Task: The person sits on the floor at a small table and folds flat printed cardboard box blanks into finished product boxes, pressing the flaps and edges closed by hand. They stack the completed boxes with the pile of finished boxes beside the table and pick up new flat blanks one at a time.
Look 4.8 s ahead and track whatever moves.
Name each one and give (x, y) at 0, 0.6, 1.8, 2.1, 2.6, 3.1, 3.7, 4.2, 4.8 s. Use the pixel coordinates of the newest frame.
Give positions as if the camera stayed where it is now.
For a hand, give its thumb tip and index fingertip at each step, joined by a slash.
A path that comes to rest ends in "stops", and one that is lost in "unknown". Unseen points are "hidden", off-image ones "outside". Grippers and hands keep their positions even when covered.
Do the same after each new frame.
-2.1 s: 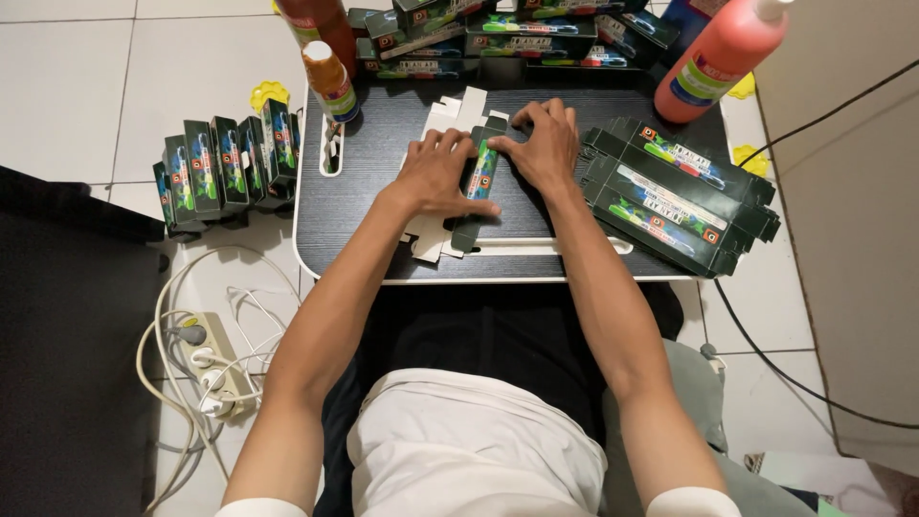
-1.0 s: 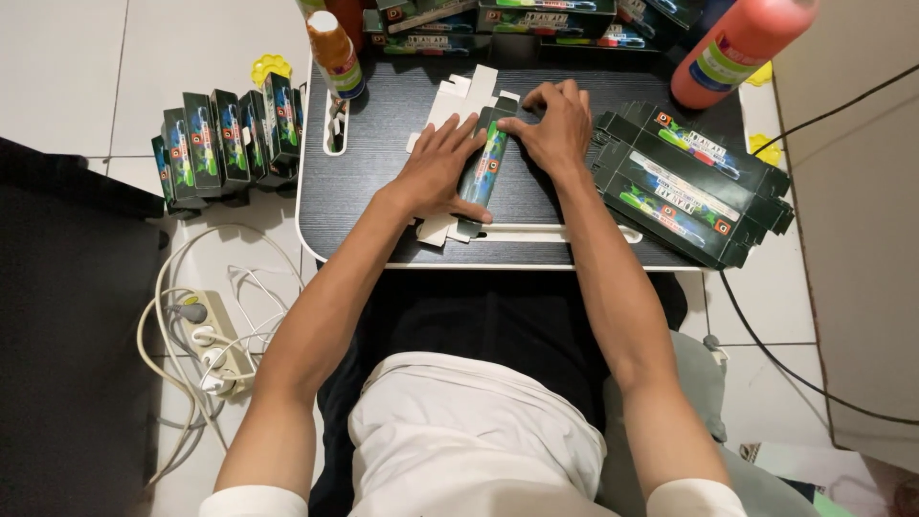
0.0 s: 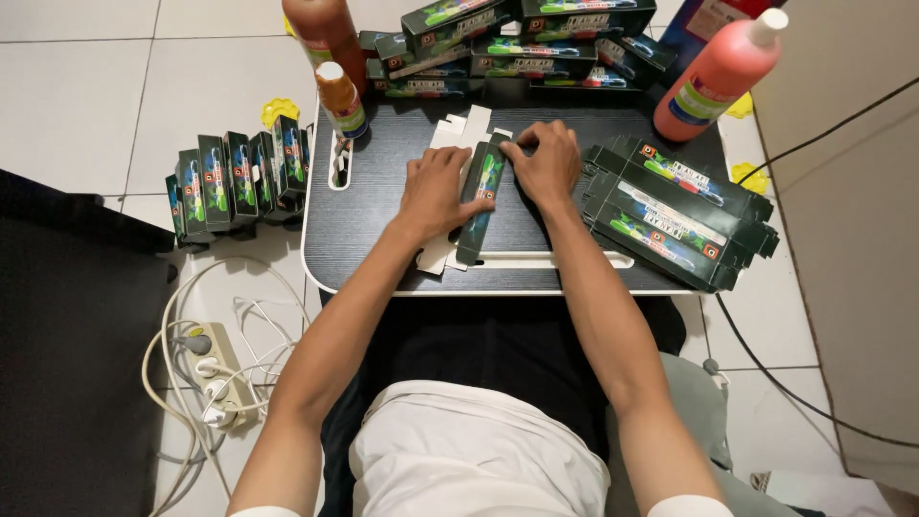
left hand: (497, 208)/(470, 152) (502, 193)/(488, 163) (471, 182)/(463, 151) (475, 193)/(463, 159) (486, 163)/(464, 156) (496, 169)/(465, 152) (493, 224)/(470, 153) (496, 246)/(468, 151) (488, 161)/(466, 129)
right hand: (505, 150)/(522, 148) (508, 143)/(520, 145) (484, 150)/(497, 145) (483, 150)/(503, 148) (487, 148)/(510, 142) (489, 148)/(510, 143) (488, 147)/(510, 144) (488, 147)/(510, 143) (494, 142)/(510, 146)

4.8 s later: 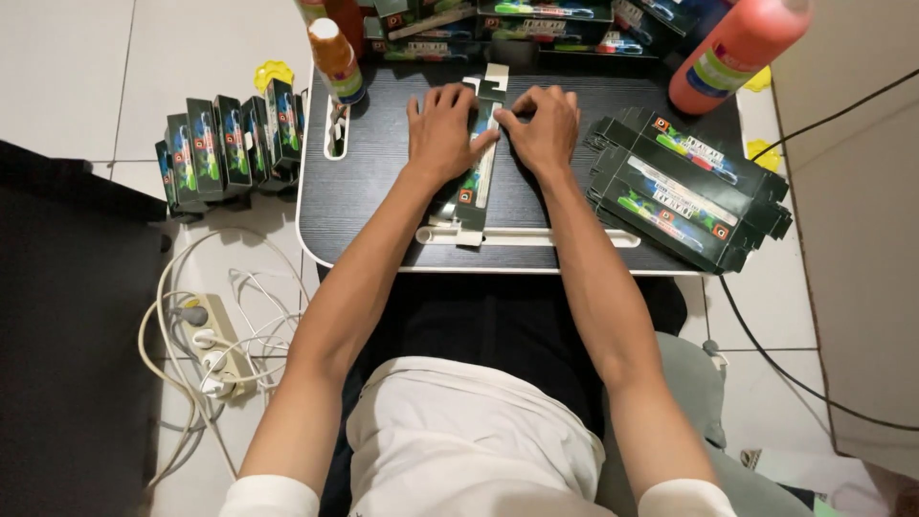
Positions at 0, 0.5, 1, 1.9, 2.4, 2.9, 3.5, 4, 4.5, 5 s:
left hand: (494, 133)/(471, 99) (490, 196)/(471, 111) (492, 219)/(472, 110) (492, 221)/(472, 110) (477, 226)/(472, 111) (477, 224)/(472, 109) (474, 226)/(469, 109) (499, 150)/(469, 119) (494, 192)/(473, 113) (492, 172)/(460, 88)
right hand: (499, 112)/(517, 117) (498, 116)/(516, 118) (495, 119)/(514, 115) (492, 118)/(512, 113) (501, 96)/(521, 105) (488, 131)/(514, 117) (494, 101)/(520, 114) (485, 131)/(513, 113) stops

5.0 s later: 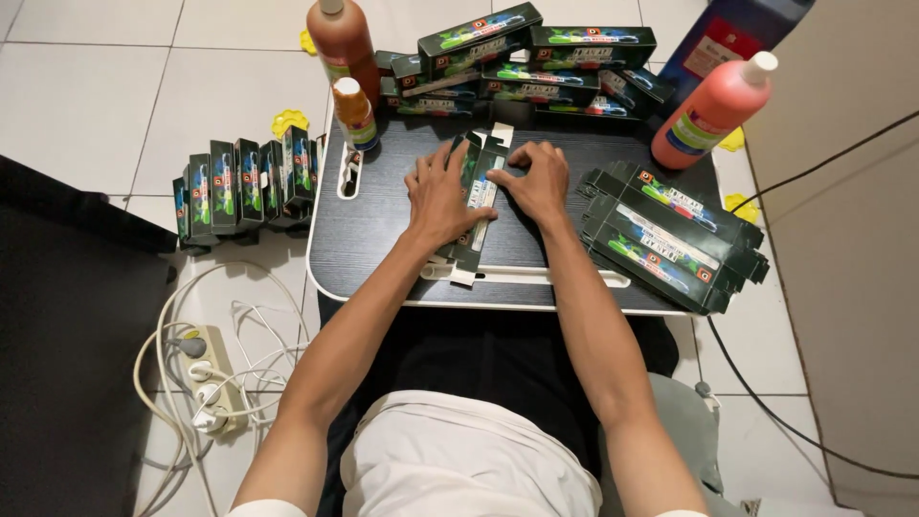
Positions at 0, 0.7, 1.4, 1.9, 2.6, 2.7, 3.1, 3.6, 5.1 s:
dark green printed cardboard box blank: (475, 203) (475, 176) (482, 198) (481, 208) stops
left hand: (493, 215)/(467, 141) (483, 165)/(471, 141) (471, 186)/(456, 137) (495, 194)/(484, 185) (511, 204)/(485, 176) (511, 214)/(486, 179) (508, 251)/(487, 177) (503, 256)/(484, 173) (514, 230)/(484, 186)
right hand: (487, 178)/(512, 167) (514, 139)/(503, 143) (500, 169)/(518, 152) (510, 167)/(526, 158) (514, 166)/(526, 159) (514, 166)/(528, 159) (505, 180)/(522, 159) (493, 244)/(515, 175) (515, 161)/(538, 163)

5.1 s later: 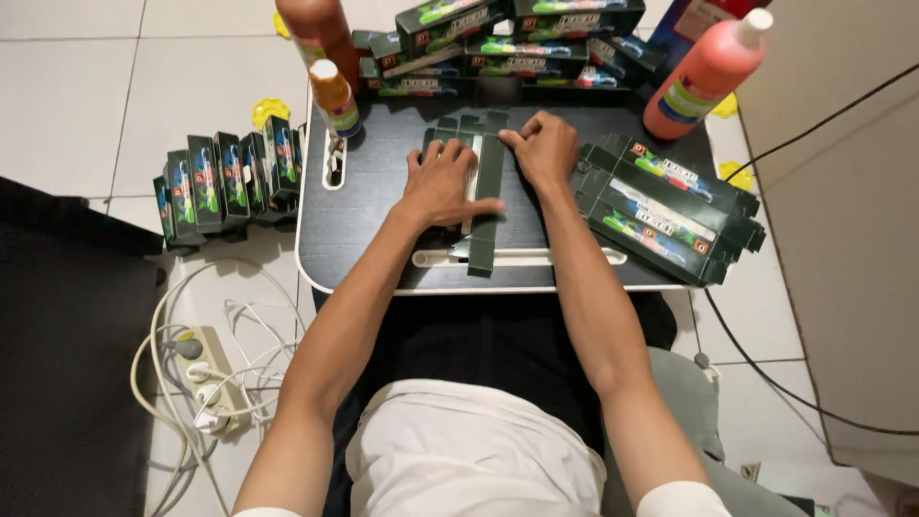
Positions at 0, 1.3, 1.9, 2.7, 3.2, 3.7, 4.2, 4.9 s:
dark green printed cardboard box blank: (471, 191) (471, 192) (470, 193) (472, 193) (471, 195) (460, 207) (464, 217) (502, 201)
left hand: (504, 211)/(471, 168) (500, 239)/(473, 155) (498, 243)/(473, 155) (494, 249)/(471, 155) (498, 229)/(473, 160) (477, 166)/(450, 125) (474, 171)/(450, 121) (457, 124)/(457, 95)
right hand: (502, 139)/(525, 140) (484, 176)/(509, 145) (486, 218)/(497, 155) (497, 145)/(519, 148) (501, 138)/(521, 147) (494, 157)/(511, 150) (495, 162)/(508, 154) (507, 139)/(498, 154)

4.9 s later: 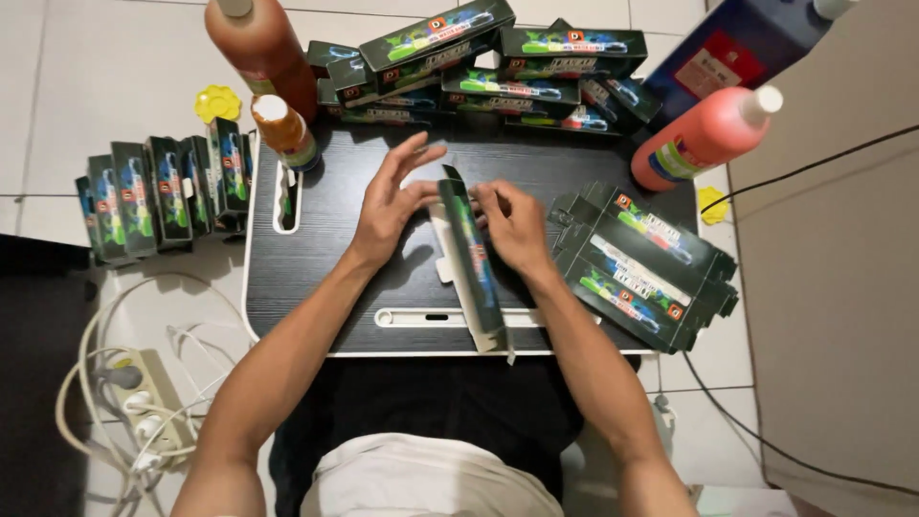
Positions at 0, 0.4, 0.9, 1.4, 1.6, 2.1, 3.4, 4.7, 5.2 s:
dark green printed cardboard box blank: (470, 261) (467, 260) (477, 234) (437, 272) (437, 275) (438, 272) (435, 220) (436, 210) (431, 212)
left hand: (419, 181)/(422, 134) (458, 221)/(463, 195) (435, 210)/(431, 194) (426, 227)/(444, 206) (428, 229)/(420, 212) (428, 226)/(425, 213) (414, 269)/(417, 249) (435, 250)/(430, 246) (427, 244)/(433, 234)
right hand: (479, 185)/(468, 196) (479, 214)/(482, 185) (512, 215)/(526, 188) (487, 216)/(499, 187) (460, 240)/(465, 208) (457, 239)/(465, 207) (489, 252)/(482, 256) (466, 251)/(465, 246) (472, 237)/(469, 236)

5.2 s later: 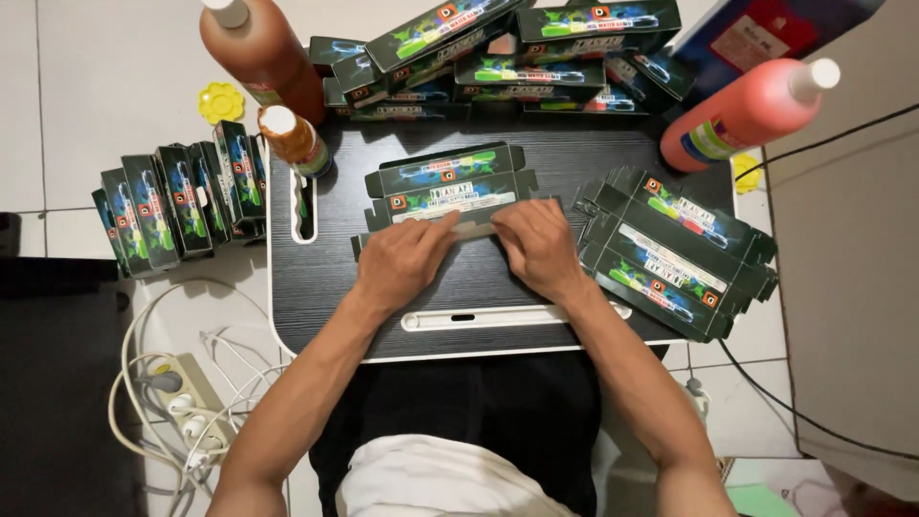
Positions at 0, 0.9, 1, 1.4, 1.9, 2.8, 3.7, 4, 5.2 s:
dark green printed cardboard box blank: (451, 198) (466, 200) (468, 192) (470, 188) (462, 206) (462, 230) (457, 223) (460, 220) (458, 205)
left hand: (449, 232)/(454, 222) (456, 217)/(450, 216) (459, 213)/(453, 212) (461, 210)/(455, 210) (456, 224)/(453, 223) (461, 255)/(461, 253) (470, 273)/(464, 257) (453, 280)/(446, 266) (447, 260)/(406, 239)
right hand: (495, 221)/(492, 221) (494, 223)/(497, 198) (495, 224)/(500, 194) (493, 233)/(498, 196) (481, 238)/(491, 211) (480, 261)/(484, 244) (476, 278)/(474, 261) (501, 261)/(498, 252) (502, 241)/(531, 223)

